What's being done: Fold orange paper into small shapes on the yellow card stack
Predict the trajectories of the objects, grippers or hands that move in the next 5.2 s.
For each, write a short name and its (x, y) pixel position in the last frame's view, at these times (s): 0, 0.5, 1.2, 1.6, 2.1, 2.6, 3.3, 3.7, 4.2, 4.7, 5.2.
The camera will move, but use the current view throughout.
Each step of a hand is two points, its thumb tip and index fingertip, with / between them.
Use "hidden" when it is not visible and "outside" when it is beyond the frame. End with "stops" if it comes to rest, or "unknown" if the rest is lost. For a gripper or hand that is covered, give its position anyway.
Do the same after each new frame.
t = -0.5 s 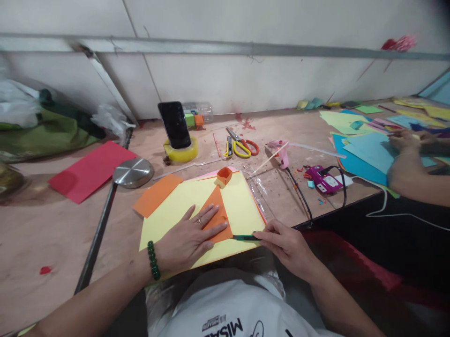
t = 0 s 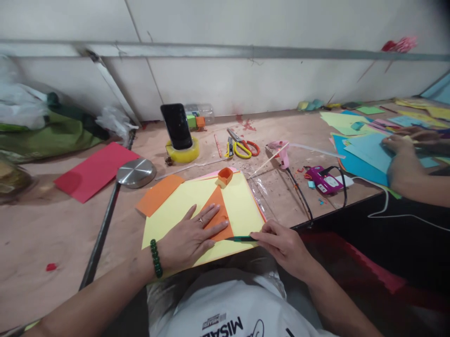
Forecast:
green craft knife: (245, 239) (243, 239) (235, 240) (233, 244) (241, 237) (237, 241) (229, 244) (225, 247) (220, 247) stops
right hand: (259, 237)/(247, 234) (256, 237)/(245, 235) (251, 238)/(239, 237) (247, 241)/(235, 240) (256, 235)/(243, 233) (250, 239)/(237, 238) (245, 242)/(234, 241) (239, 246)/(229, 243) (234, 245)/(226, 243) (231, 248)/(222, 247) (234, 247)/(224, 246)

